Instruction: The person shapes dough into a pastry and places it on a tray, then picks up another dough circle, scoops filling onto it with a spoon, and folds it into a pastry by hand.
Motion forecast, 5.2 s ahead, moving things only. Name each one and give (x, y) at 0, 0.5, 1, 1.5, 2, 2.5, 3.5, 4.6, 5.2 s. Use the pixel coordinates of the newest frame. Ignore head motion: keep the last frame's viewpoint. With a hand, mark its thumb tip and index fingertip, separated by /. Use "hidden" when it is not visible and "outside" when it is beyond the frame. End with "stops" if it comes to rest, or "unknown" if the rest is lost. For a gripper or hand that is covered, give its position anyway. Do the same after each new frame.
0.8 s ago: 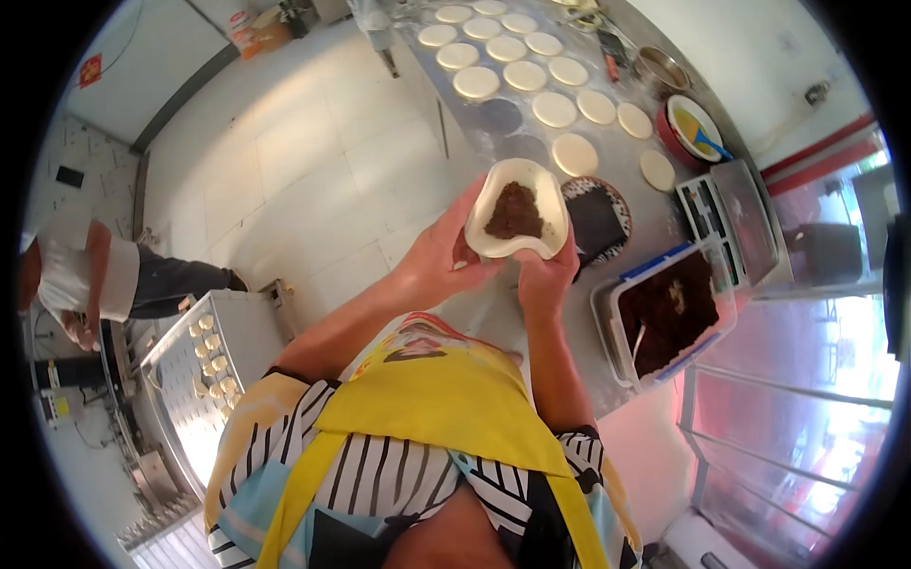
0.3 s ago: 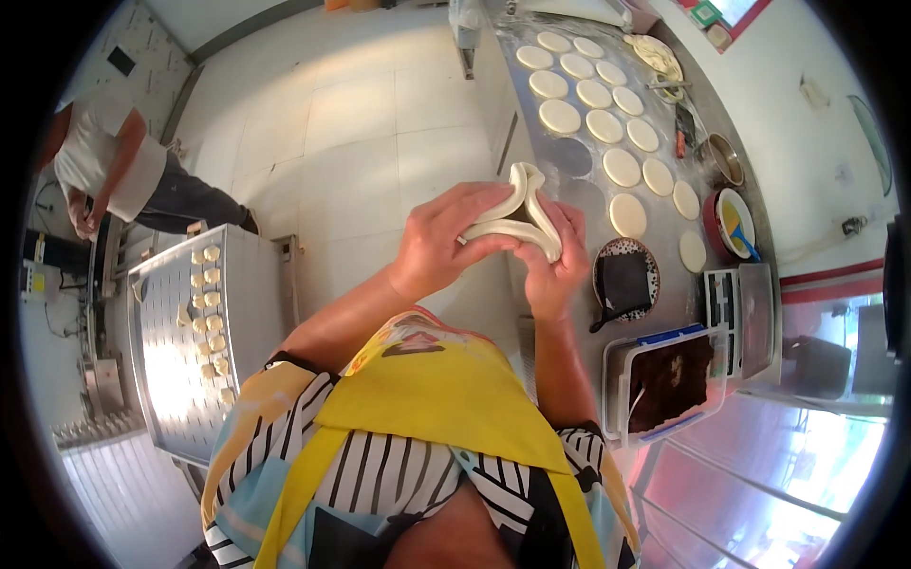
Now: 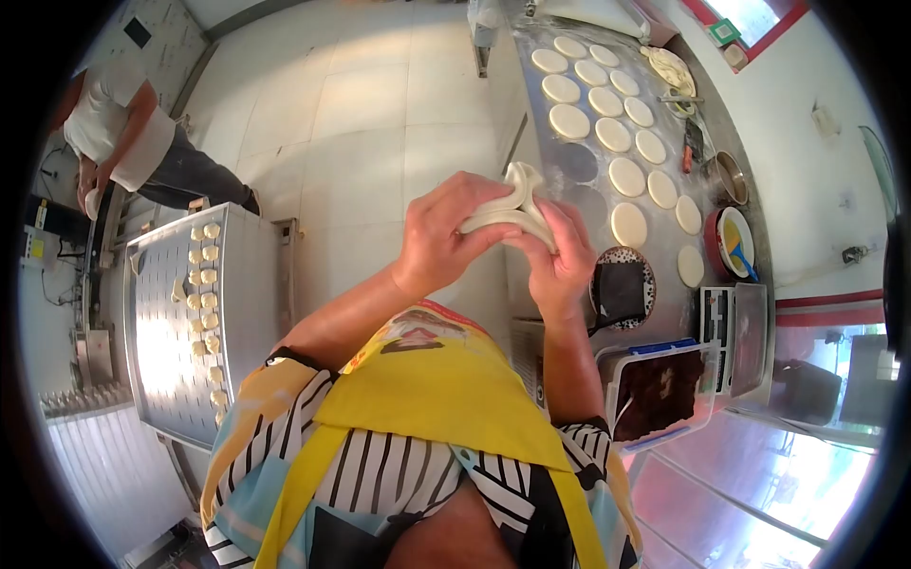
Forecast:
filled dough pastry: (517, 211) (532, 221) (528, 225) (502, 225) (474, 197) (459, 222) (459, 234) (453, 223) (443, 223)
left hand: (512, 228)/(506, 188) (516, 231)/(524, 206) (494, 224)/(500, 205) (473, 251)/(470, 181) (466, 204)/(475, 169) (425, 203)/(474, 201) (450, 200)/(477, 231) (433, 196)/(481, 216) (412, 192)/(467, 205)
right hand: (507, 231)/(537, 199) (527, 232)/(551, 210) (539, 230)/(556, 216) (522, 227)/(537, 210) (493, 226)/(512, 209) (481, 241)/(497, 177) (474, 250)/(466, 227) (460, 234)/(480, 221) (474, 231)/(487, 215)

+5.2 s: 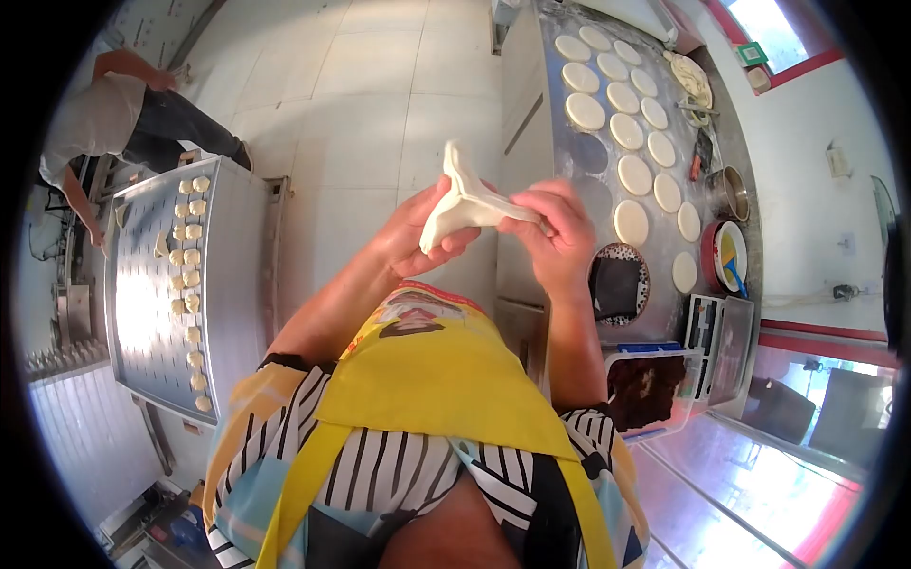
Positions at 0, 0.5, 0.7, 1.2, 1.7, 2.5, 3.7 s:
filled dough pastry: (467, 202) (466, 201) (474, 172) (475, 203) (473, 201) (466, 197) (477, 206)
left hand: (437, 164)/(491, 185) (436, 171)/(487, 184) (439, 168)/(485, 146) (469, 181)/(499, 195) (459, 177)/(493, 192) (449, 173)/(484, 183) (474, 177)/(498, 200)
right hand: (499, 215)/(516, 200) (517, 215)/(533, 191) (480, 215)/(509, 195) (486, 210)/(502, 204) (499, 210)/(515, 195) (523, 220)/(533, 202) (494, 217)/(494, 195)

